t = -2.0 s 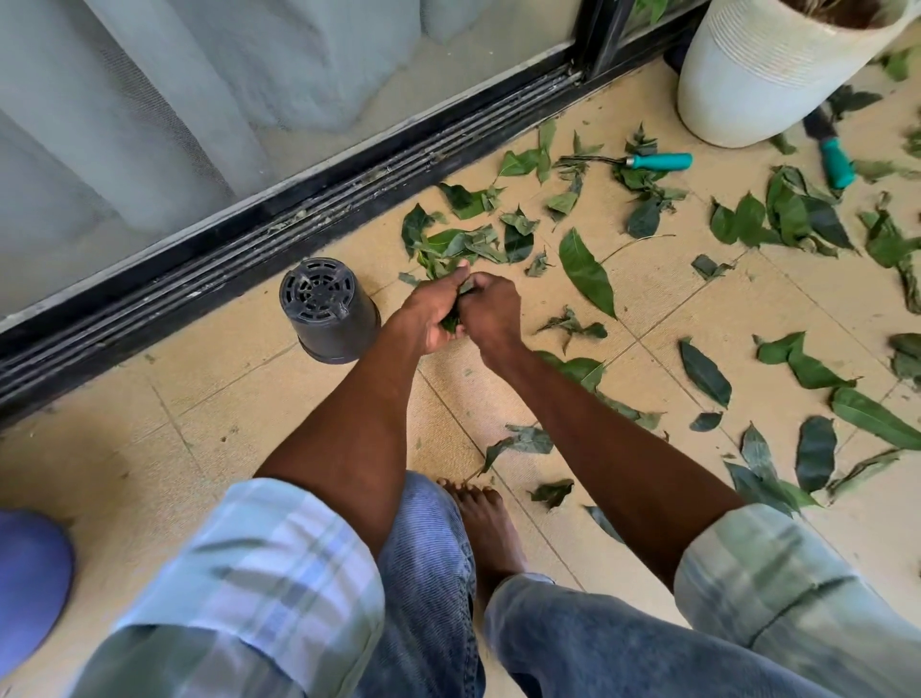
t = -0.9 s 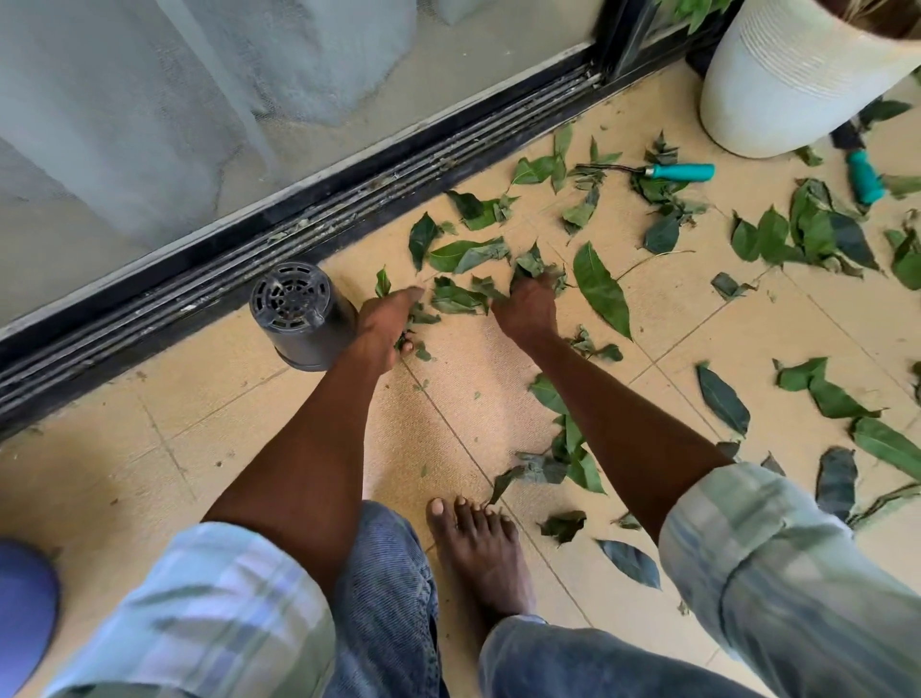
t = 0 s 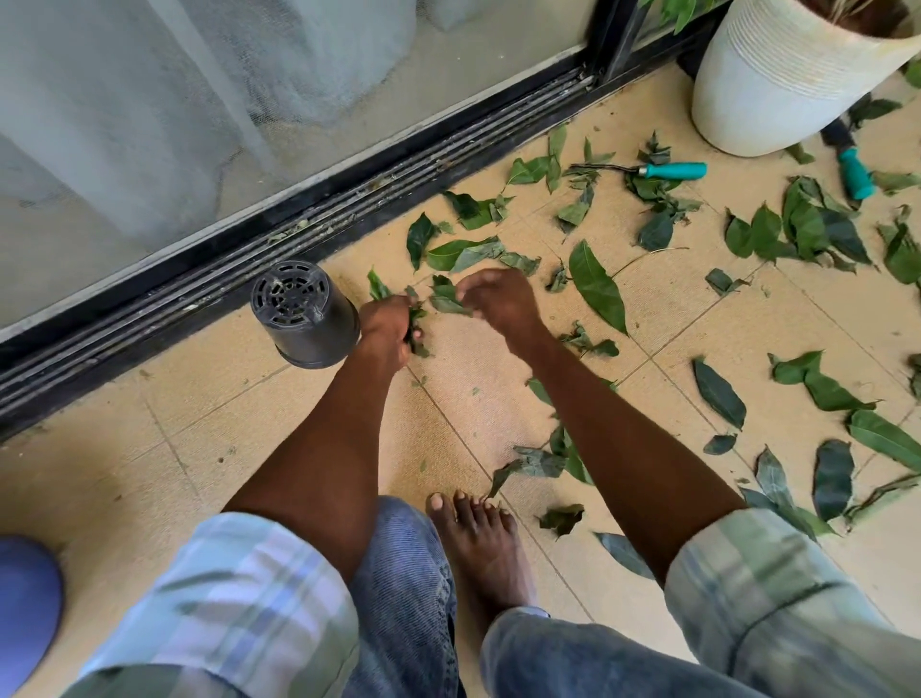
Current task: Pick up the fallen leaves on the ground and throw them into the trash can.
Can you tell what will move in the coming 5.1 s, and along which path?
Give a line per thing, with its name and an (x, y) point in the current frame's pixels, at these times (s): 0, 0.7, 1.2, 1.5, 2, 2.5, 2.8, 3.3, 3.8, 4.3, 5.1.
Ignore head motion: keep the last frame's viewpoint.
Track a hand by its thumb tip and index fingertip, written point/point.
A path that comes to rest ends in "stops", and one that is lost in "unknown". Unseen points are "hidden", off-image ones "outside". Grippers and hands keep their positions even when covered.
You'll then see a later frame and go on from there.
bunch of green leaves: (403, 309) (335, 317) (334, 321) (324, 326) (375, 331) (427, 314) (430, 309) (424, 307) (410, 290) (400, 289) (350, 286)
handful of crumpled green leaves: hidden hidden hidden hidden hidden hidden hidden hidden (467, 252) (457, 252) (401, 249)
left hand: (412, 303)/(418, 305) (345, 317)/(348, 319) (346, 314)/(344, 318) (336, 317)/(335, 321) (383, 326)/(386, 324) (450, 278)/(450, 304) (452, 308)/(451, 308) (425, 300)/(434, 294) (421, 284)/(428, 280) (410, 282)/(418, 279) (360, 279)/(366, 277)
right hand: (462, 299)/(456, 292) (429, 294)/(414, 295) (432, 309)/(413, 304) (406, 331)/(385, 317) (459, 407)/(442, 398) (448, 319)/(459, 305) (437, 328)/(454, 301) (501, 363)/(483, 350) (518, 265)/(513, 268) (488, 260)/(485, 254) (417, 244)/(415, 229)

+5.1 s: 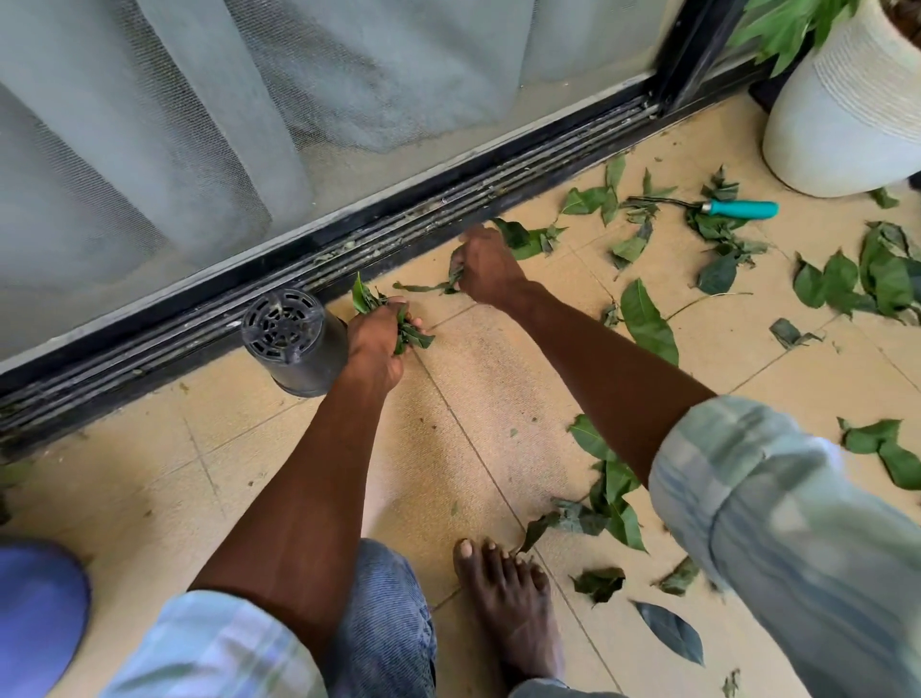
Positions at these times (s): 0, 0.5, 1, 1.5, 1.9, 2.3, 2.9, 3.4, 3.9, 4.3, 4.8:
bunch of green leaves: (391, 314) (408, 311) (392, 313) (377, 303) outside hidden outside hidden hidden hidden hidden
handful of crumpled green leaves: (446, 279) (475, 303) (473, 250) (451, 287) outside hidden outside hidden hidden hidden hidden
bundle of mixed green leaves: hidden hidden hidden hidden hidden hidden hidden hidden hidden (697, 541) (786, 517)
left hand: (403, 309)/(409, 308) (419, 303)/(422, 301) (402, 301)/(403, 304) (398, 305)/(391, 291) outside unknown
right hand: (462, 274)/(461, 257) (503, 322)/(486, 288) (483, 262)/(489, 255) (457, 305)/(454, 277) outside unknown

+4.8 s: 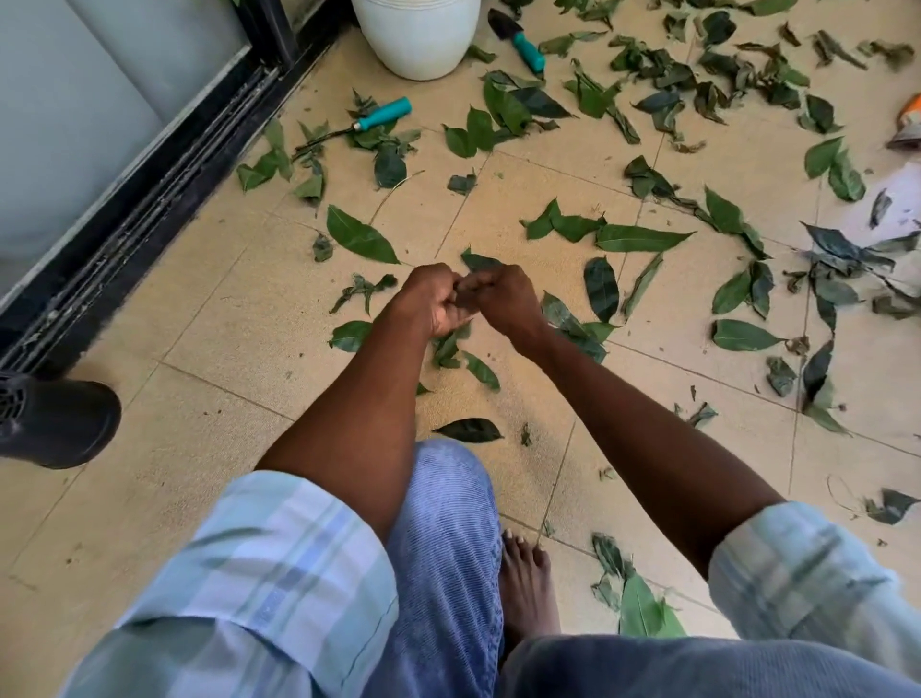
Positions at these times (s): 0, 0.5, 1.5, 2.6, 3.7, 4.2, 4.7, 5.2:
bundle of mixed green leaves: (458, 298) (405, 332) (351, 335) (358, 332) (354, 358) (539, 315) (530, 327) (548, 324)
left hand: (455, 294)/(473, 290) (403, 308)/(411, 318) (358, 326)/(333, 337) (346, 338)/(356, 327) (342, 347)/(351, 336) (538, 309)/(542, 305) (532, 307)/(533, 308) (564, 314)/(572, 312)
right hand: (464, 293)/(458, 294) (461, 352)/(453, 351) (450, 426)/(462, 424) (462, 365)/(453, 349) (437, 385)/(425, 384) (574, 315)/(568, 313) (591, 357)/(585, 351) (546, 336)/(542, 329)

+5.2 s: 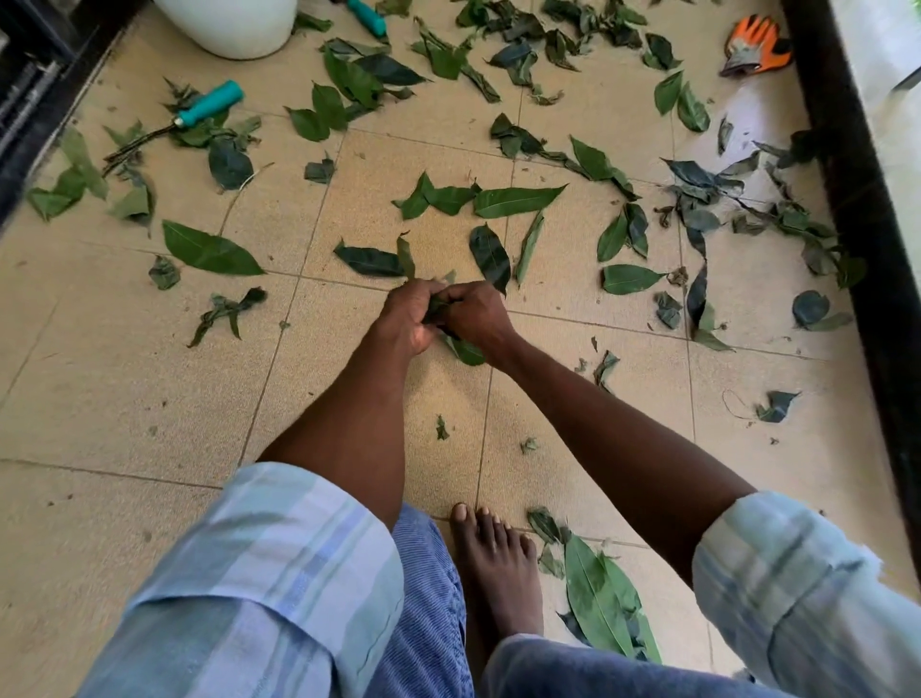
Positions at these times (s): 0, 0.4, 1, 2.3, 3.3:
bundle of mixed green leaves: (436, 307) (405, 304) (363, 322) (308, 306) (212, 355)
left hand: (450, 293)/(457, 289) (394, 299)/(395, 293) (345, 309)/(353, 304) (299, 296)/(302, 283) (192, 339)/(195, 332)
right hand: (435, 320)/(430, 314) (466, 367)/(456, 357) (446, 429)/(430, 430) (367, 256)/(364, 257) (242, 303)/(234, 301)

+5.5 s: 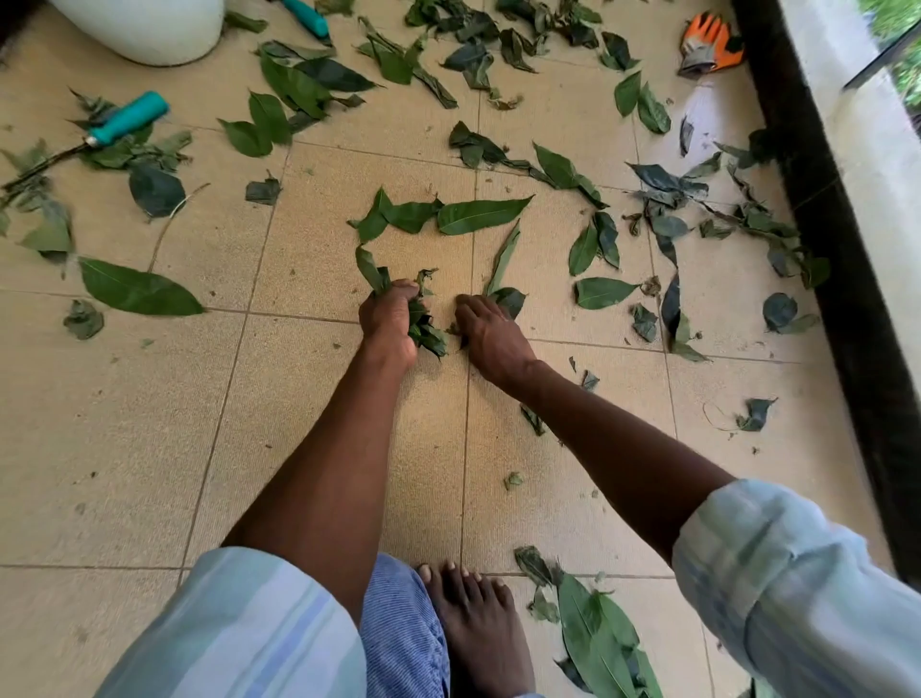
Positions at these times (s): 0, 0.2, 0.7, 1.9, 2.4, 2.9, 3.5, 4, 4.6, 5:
bundle of mixed green leaves: (417, 317) (415, 318) (414, 314) (378, 301) (328, 310) (301, 313) (284, 331) (337, 335) (361, 322) (133, 368)
handful of dark green leaves: (497, 305) (500, 309) (495, 285) (447, 266) (394, 246) (335, 235) (360, 333) (450, 314) (471, 297) (261, 273)
left hand: (421, 294)/(419, 284) (418, 293)/(415, 283) (419, 290)/(415, 281) (374, 271)/(364, 263) (318, 280)/(309, 272) (283, 283)/(272, 276) (263, 308)/(260, 305) (324, 313)/(319, 313) (355, 298)/(354, 296) (12, 325)/outside
right hand: (469, 327)/(460, 305) (472, 332)/(480, 287) (505, 289)/(499, 282) (460, 267)/(452, 258) (409, 245)/(401, 238) (346, 228)/(347, 224) (383, 333)/(362, 317) (461, 325)/(460, 307) (461, 334)/(462, 320) (182, 316)/(191, 285)

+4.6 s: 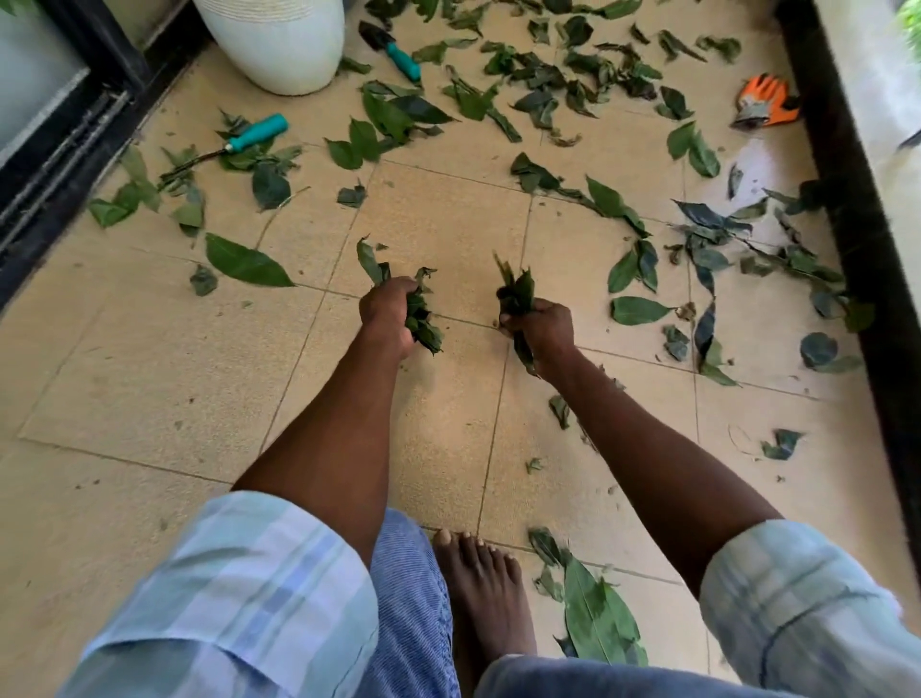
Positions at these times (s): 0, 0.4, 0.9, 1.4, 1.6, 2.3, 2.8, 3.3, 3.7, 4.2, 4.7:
bundle of mixed green leaves: (417, 314) (247, 310) outside hidden outside outside outside hidden hidden hidden hidden
handful of dark green leaves: (517, 302) (352, 251) outside outside outside outside outside hidden hidden hidden hidden
left hand: (419, 284)/(417, 285) (196, 250)/(176, 241) unknown
right hand: (504, 327)/(506, 316) (301, 262)/(309, 243) unknown

